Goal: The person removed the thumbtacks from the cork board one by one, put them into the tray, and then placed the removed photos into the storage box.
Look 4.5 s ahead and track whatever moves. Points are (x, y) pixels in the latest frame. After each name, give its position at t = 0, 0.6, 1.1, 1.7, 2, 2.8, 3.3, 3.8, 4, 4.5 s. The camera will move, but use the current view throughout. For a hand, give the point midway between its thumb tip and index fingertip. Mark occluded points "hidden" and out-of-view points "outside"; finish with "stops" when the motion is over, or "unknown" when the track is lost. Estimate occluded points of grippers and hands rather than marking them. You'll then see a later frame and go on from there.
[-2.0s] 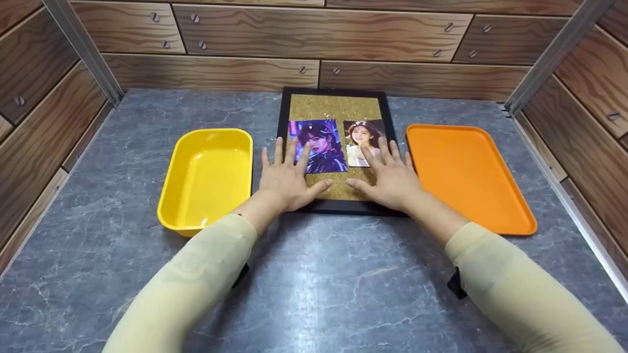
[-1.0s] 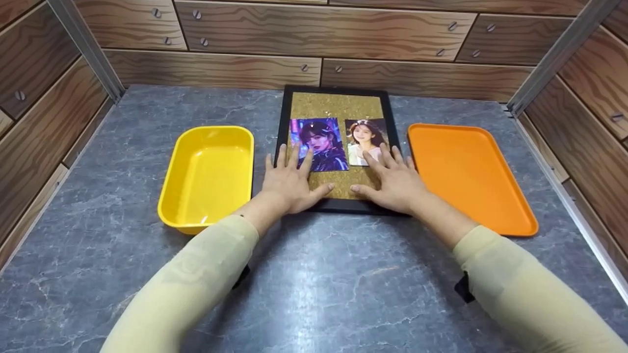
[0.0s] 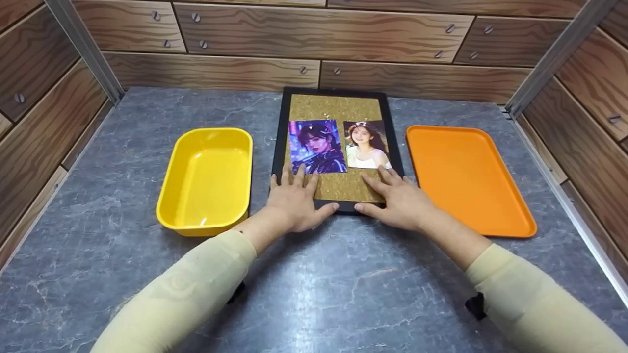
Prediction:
black-framed cork board with photos: (338, 146) (338, 146) (337, 147) (336, 151) (336, 153) (335, 158) (334, 161) (335, 163) (335, 164) hidden

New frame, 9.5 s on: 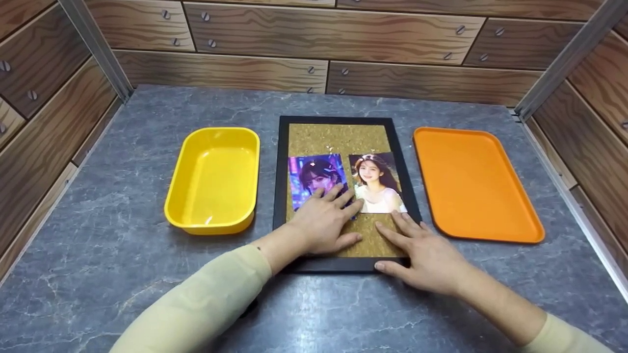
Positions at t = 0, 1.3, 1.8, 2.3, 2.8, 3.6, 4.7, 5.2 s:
right hand: (384, 246) (387, 245) (395, 232) (405, 188) (402, 157) (387, 149) (371, 154) (370, 158)

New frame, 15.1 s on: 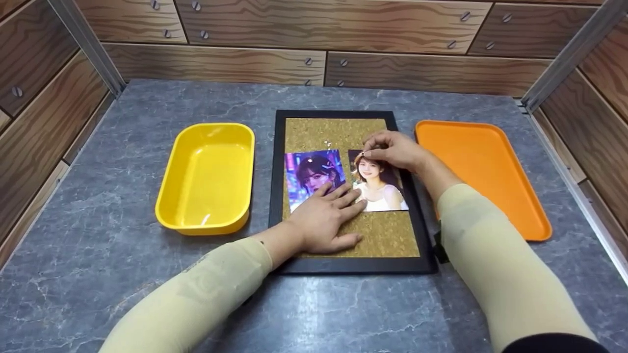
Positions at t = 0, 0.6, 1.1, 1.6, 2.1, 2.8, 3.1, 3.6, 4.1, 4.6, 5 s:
small metal thumbtack: (365, 153) (364, 152) (365, 151) (365, 145) (377, 134) (401, 131) (411, 132) (429, 138) (433, 145) (435, 151) (435, 154)
right hand: (372, 159) (373, 159) (372, 156) (372, 150) (384, 140) (410, 139) (419, 139) (434, 145) (438, 151) (442, 156) (442, 159)

